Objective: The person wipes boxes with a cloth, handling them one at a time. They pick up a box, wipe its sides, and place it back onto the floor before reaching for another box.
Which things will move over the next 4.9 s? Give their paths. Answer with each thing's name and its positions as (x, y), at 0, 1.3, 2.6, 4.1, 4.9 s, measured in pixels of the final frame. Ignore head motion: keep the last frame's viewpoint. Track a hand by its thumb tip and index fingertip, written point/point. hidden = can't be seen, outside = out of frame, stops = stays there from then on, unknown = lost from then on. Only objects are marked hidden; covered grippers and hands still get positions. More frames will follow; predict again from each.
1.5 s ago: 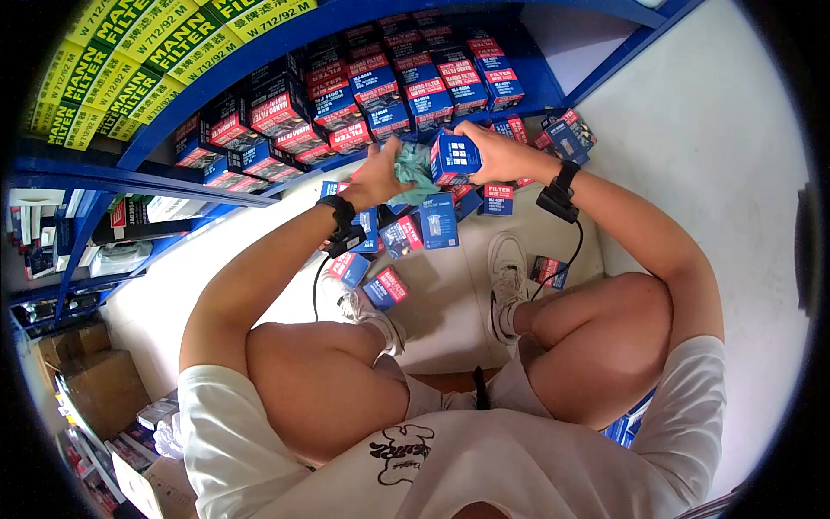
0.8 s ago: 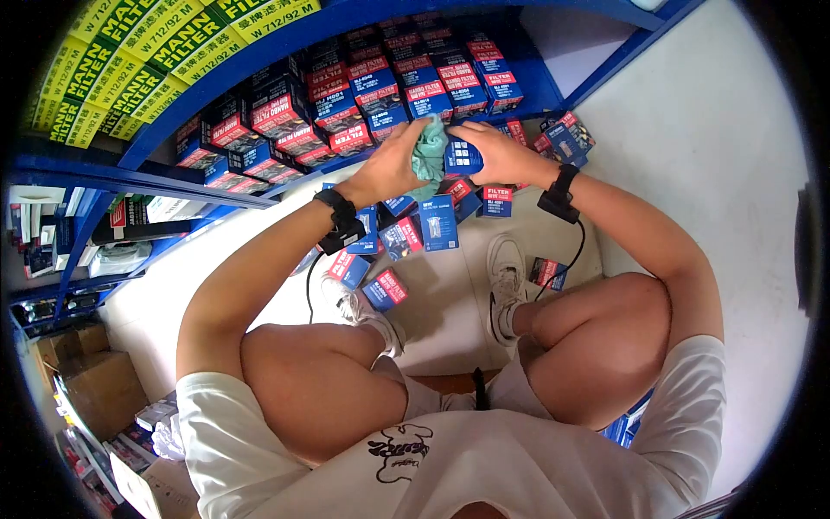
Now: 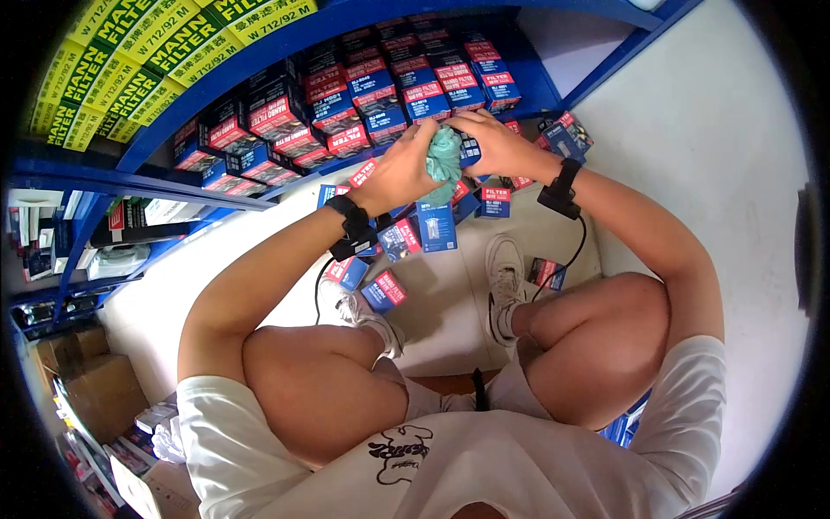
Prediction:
green cloth: (444, 160) (421, 144) (419, 139) (419, 151) (423, 152)
blue and red filter box: (466, 148) (460, 149) (469, 162) (509, 111) (518, 113)
left hand: (447, 172)/(439, 128) (421, 155)/(411, 114) (416, 154)/(410, 110) (415, 167)/(413, 122) (416, 167)/(416, 121)
right hand: (462, 170)/(442, 117) (462, 173)/(441, 128) (480, 174)/(459, 135) (514, 122)/(506, 88) (509, 131)/(521, 134)

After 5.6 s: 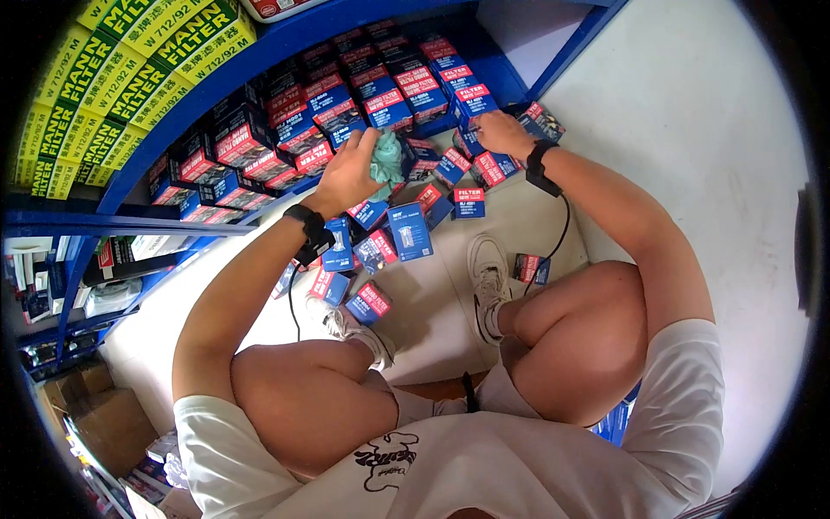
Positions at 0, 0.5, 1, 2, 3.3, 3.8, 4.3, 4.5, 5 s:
green cloth: (386, 160) (386, 160) (384, 159) (381, 161) (379, 174) (381, 173) (384, 176) stops
blue and red filter box: (475, 103) (467, 93) stops
blue and red filter box: (468, 202) (468, 202) (468, 202) (468, 203) (471, 190) (457, 156) (439, 150) (426, 152) (407, 143)
left hand: (384, 178)/(378, 130) (382, 176)/(377, 131) (380, 178)/(375, 131) (380, 179)/(372, 133) (378, 192)/(372, 145) (379, 192)/(374, 146) (380, 192)/(380, 147) (377, 199)/(380, 154) (367, 199)/(385, 146)
right hand: (481, 129)/(482, 126) (480, 123)/(471, 107) (474, 122)/(466, 108) (449, 194)/(463, 184) (453, 181)/(466, 167) (448, 160)/(451, 137) (448, 166)/(436, 130) (440, 172)/(422, 131) (430, 165)/(396, 125)

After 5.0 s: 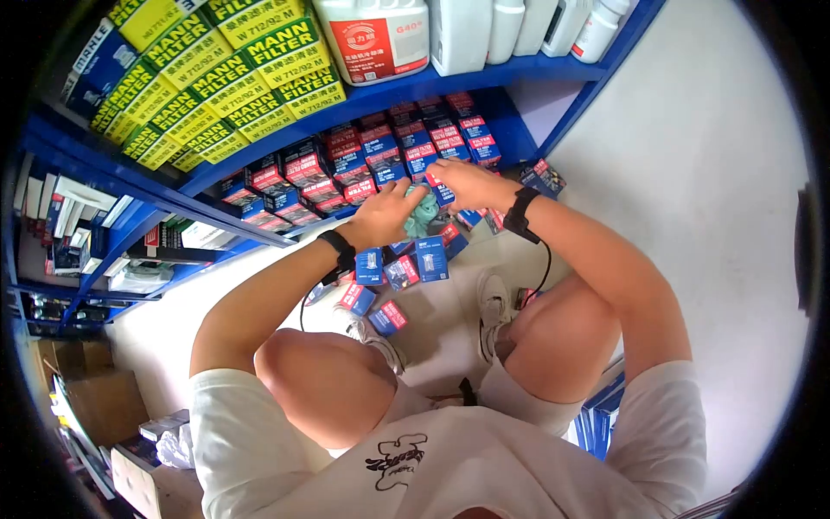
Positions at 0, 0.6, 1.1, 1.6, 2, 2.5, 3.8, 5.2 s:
green cloth: (423, 213) (425, 191) (427, 189) (430, 181) (437, 185) (435, 182) (418, 178) (425, 178)
blue and red filter box: (442, 187) (452, 193) (453, 187) (456, 179) (461, 178) (459, 176) (450, 179) (450, 176)
left hand: (405, 226)/(424, 188) (406, 206)/(421, 166) (417, 205)/(423, 161) (419, 195)/(427, 155) (427, 199)/(434, 159) (423, 197)/(431, 157) (407, 194)/(413, 152) (417, 194)/(422, 150)
right hand: (454, 206)/(432, 173) (453, 209)/(439, 163) (447, 200)/(436, 150) (447, 197)/(441, 145) (449, 194)/(441, 144) (448, 192)/(440, 142) (441, 194)/(434, 141) (444, 187)/(436, 140)

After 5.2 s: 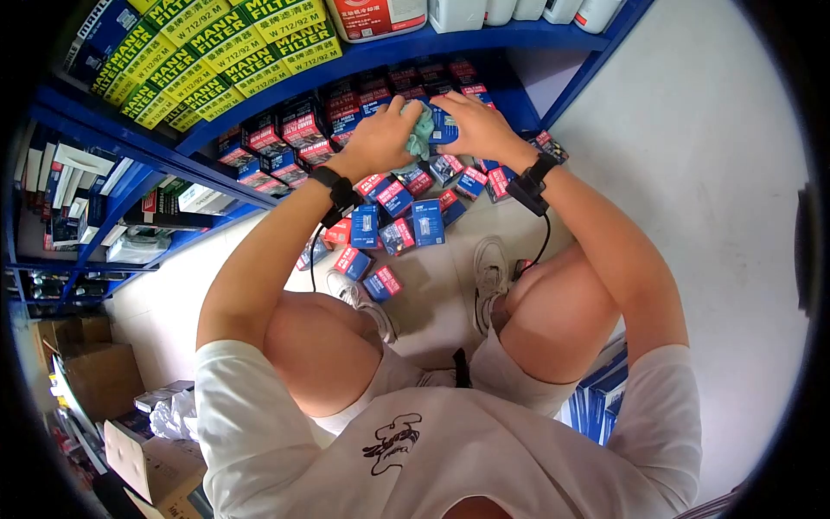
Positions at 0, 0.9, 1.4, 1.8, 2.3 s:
green cloth: (420, 135) (404, 141) (424, 153) (426, 145) (427, 140)
left hand: (412, 151)/(418, 107) (394, 155)/(401, 114) (419, 168)/(426, 127) (414, 160)/(420, 116) (417, 159)/(423, 116)

